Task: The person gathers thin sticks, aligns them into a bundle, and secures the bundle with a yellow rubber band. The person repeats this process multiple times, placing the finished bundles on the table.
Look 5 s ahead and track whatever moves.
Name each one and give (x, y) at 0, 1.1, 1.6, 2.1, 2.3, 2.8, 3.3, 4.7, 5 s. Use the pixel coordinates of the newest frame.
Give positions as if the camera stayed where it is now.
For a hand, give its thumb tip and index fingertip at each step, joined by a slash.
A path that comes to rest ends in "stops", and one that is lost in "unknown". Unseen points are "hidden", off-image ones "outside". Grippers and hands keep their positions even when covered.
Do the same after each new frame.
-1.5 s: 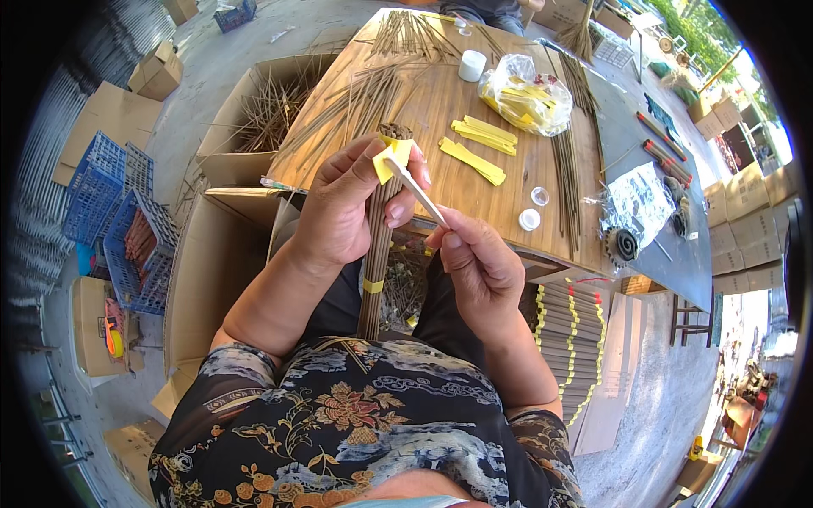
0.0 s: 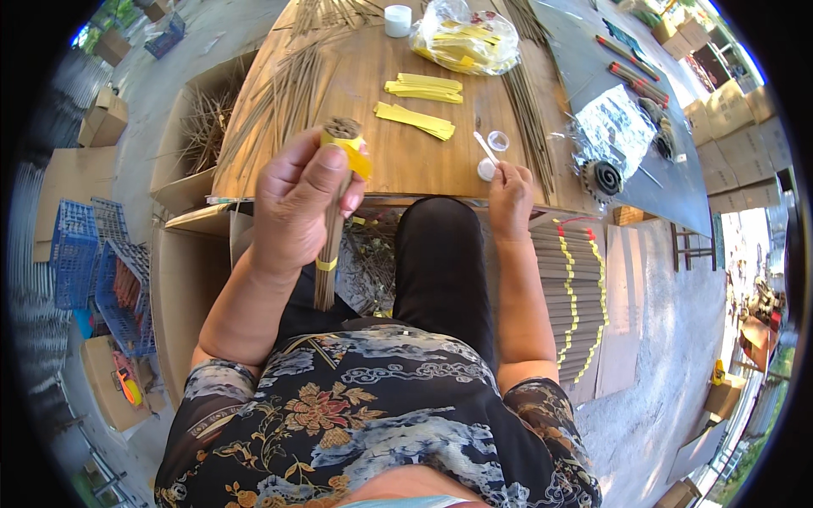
bundle of thin brown sticks: (332, 229) (314, 288) (301, 292) (304, 281) (300, 280) (262, 174) (399, 143) (265, 213) (257, 231)
left hand: (326, 151)/(359, 140) (299, 211)/(363, 220) (288, 202)/(363, 207) (286, 181)/(356, 190) (280, 187)/(365, 190) (131, 103)/(168, 58) (207, 162)/(232, 145) (191, 154)/(202, 125) (168, 123)/(188, 110)
right hand: (499, 170)/(501, 166) (343, 246)/(325, 182) (344, 239)/(317, 183) (335, 235)/(309, 175) (345, 228)/(314, 164) (328, 329)/(315, 295) (441, 152)/(415, 107) (267, 230)/(274, 188) (247, 241)/(269, 239)

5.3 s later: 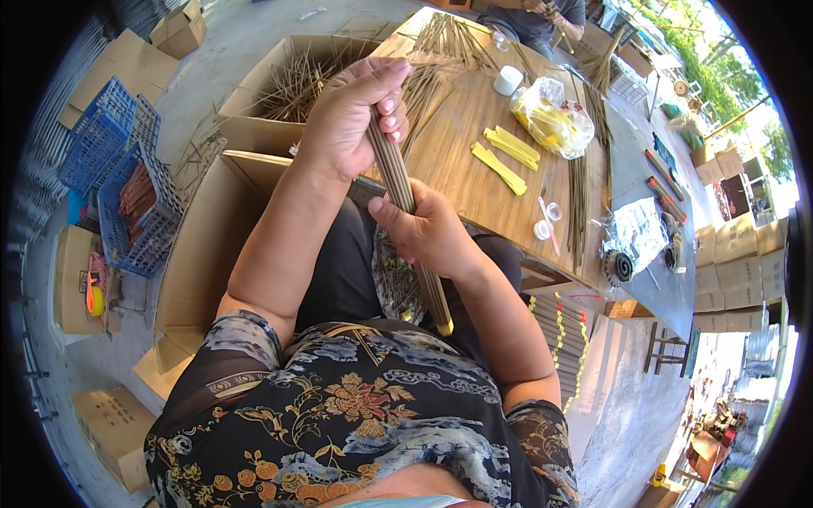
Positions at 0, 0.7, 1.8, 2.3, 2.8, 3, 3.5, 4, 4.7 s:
bundle of thin brown sticks: (403, 199) (415, 208) (422, 183) (411, 145) (469, 156) (477, 168) (455, 252) (377, 329) (370, 324)
left hand: (397, 66)/(403, 73) (432, 77)/(435, 86) (452, 85)/(431, 43) (467, 148)/(447, 122) (518, 157)/(502, 95) (493, 163)/(500, 78) (461, 244)/(471, 203) (462, 276)/(470, 278) (442, 269)/(441, 288)
right hand: (375, 205)/(387, 217) (379, 192)/(382, 187) (402, 186)/(414, 157) (401, 187)/(413, 161) (400, 195)/(418, 147) (471, 205)/(499, 156) (470, 240)/(478, 224) (467, 254)/(465, 255) (444, 288)/(440, 262)

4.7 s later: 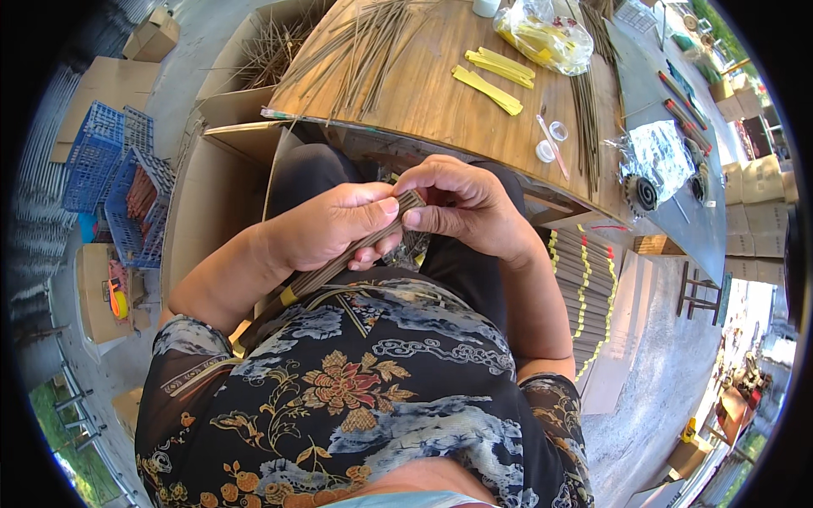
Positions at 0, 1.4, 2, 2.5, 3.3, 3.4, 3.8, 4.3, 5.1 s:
bundle of thin brown sticks: (324, 272) (310, 194) (312, 197) (311, 198) (296, 226) (292, 232) (283, 250) stops
yellow paper strip: (486, 89) (486, 89) (482, 90) (482, 86) (413, 129) (385, 140) (353, 166) (353, 161) (359, 159)
left hand: (397, 200)/(408, 222) (368, 135)/(372, 162) (370, 143)/(376, 167) (373, 142)/(377, 166) (359, 148)/(367, 171) (357, 149)/(368, 171) (350, 157)/(365, 179) (345, 160)/(371, 170) (348, 159)/(372, 180)
right hand: (407, 222)/(399, 192) (484, 95)/(488, 92) (487, 99)/(489, 92) (490, 88)/(491, 90) (421, 144)/(413, 131) (403, 157)/(393, 146) (363, 169)/(364, 175) (359, 166)/(364, 179) (363, 170)/(370, 181)

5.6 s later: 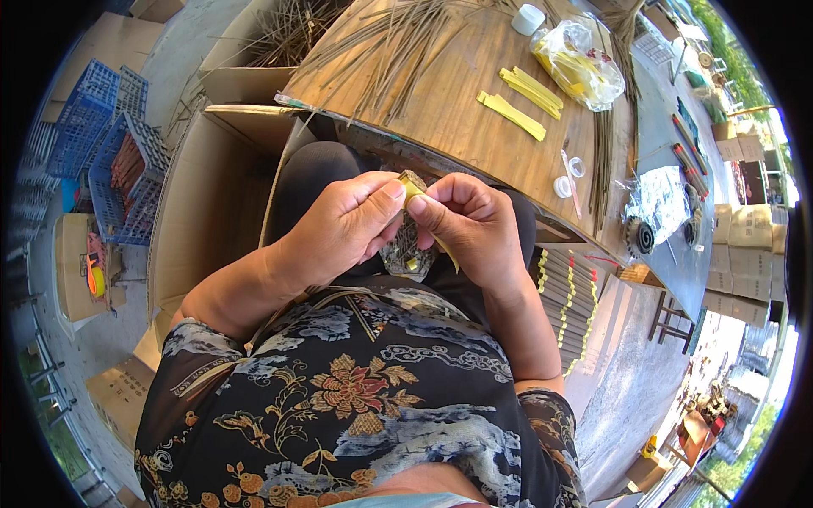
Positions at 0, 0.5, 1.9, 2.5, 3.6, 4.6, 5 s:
bundle of thin brown sticks: (368, 229) (396, 208) (392, 289) (394, 287) (401, 233) (393, 283) (408, 297)
yellow paper strip: (414, 192) (418, 192) (443, 259) (457, 278) (437, 234) (438, 253) (453, 273)
left hand: (400, 184)/(416, 208) (410, 191)/(425, 199) (452, 261)/(448, 203) (439, 256)/(461, 217) (436, 228)/(431, 160) (430, 231)/(451, 250) (448, 247)/(475, 268)
right hand: (416, 203)/(417, 210) (419, 207)/(427, 206) (460, 269)/(448, 255) (466, 276)/(449, 261) (456, 282)/(488, 217) (443, 273)/(463, 257) (456, 297)/(473, 235)

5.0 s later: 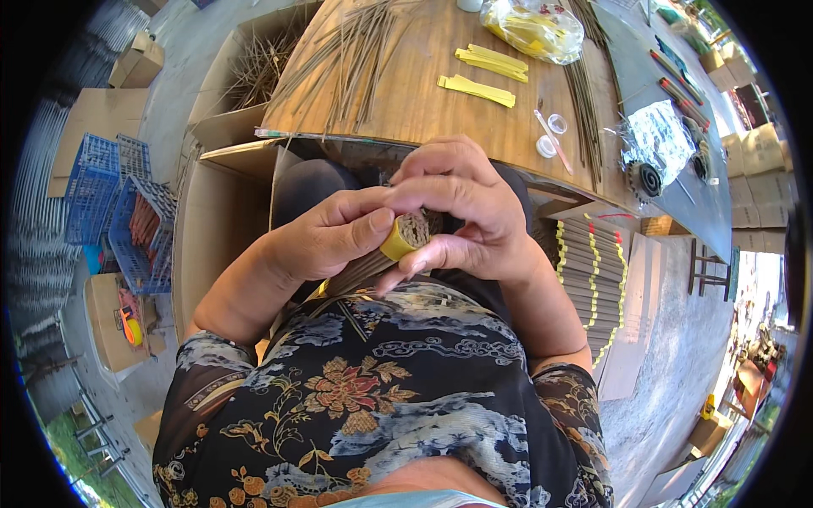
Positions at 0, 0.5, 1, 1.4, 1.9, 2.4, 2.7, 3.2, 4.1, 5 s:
bundle of thin brown sticks: (356, 272) (427, 243) (465, 205) (446, 169) (444, 163) (398, 175) (374, 173) (367, 170) (396, 167) (453, 117)
flat white and pink glue spatula: (554, 141) (554, 141) (554, 141) (549, 140) (555, 120) (439, 111) (401, 112) (398, 115) (414, 137) hidden
yellow paper strip: (396, 241) (422, 240) (469, 204) (473, 112) (467, 75) (409, 69) (371, 68) (364, 70) (395, 73) (478, 111)
left hand: (382, 217)/(424, 234) (422, 251)/(437, 240) (461, 183)/(466, 204) (455, 92)/(477, 110) (440, 56)/(476, 86) (376, 59)/(429, 70) (350, 65)/(406, 68) (337, 69)/(395, 69) (361, 63)/(421, 71) (469, 104)/(476, 101)
right hand: (406, 265)/(405, 201) (421, 276)/(437, 218) (482, 224)/(490, 165) (555, 150)/(568, 161) (564, 162)/(555, 145) (465, 172)/(465, 131) (438, 168)/(432, 128) (438, 171)/(431, 132) (459, 180)/(458, 144) (539, 138)/(551, 114)

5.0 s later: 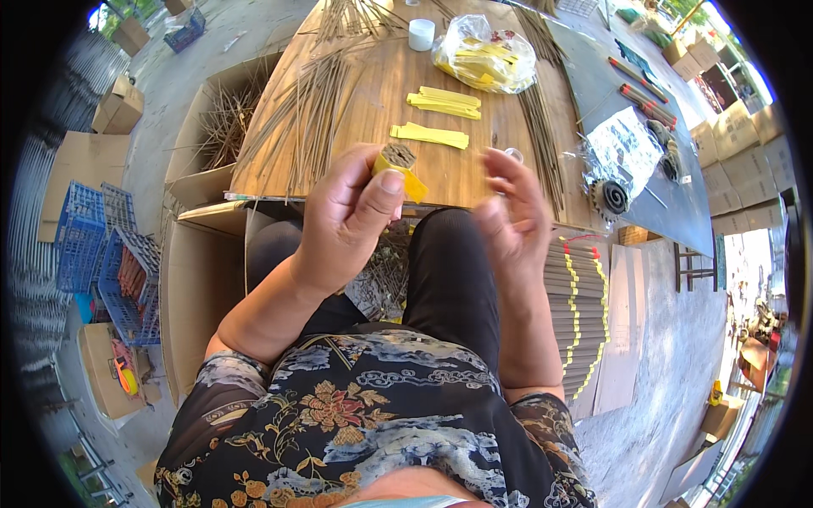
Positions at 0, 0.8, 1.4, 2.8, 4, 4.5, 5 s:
bundle of thin brown sticks: (381, 190) (307, 324) (305, 316) (333, 223) (567, 302) stops
yellow paper strip: (405, 180) (359, 235) (357, 223) (279, 32) hidden hidden hidden
left hand: (391, 178)/(406, 167) (324, 225)/(397, 225) (332, 218)/(397, 213) (250, 53)/(339, 60) (391, 134)/(388, 124) (381, 132)/(379, 125) (201, 185)/(205, 184)
right hand: (476, 191)/(491, 160) (371, 253)/(360, 193) (376, 232)/(352, 185) (368, 255)/(356, 238) (568, 297)/(562, 304) (534, 293)/(549, 287) (529, 298)/(531, 301)

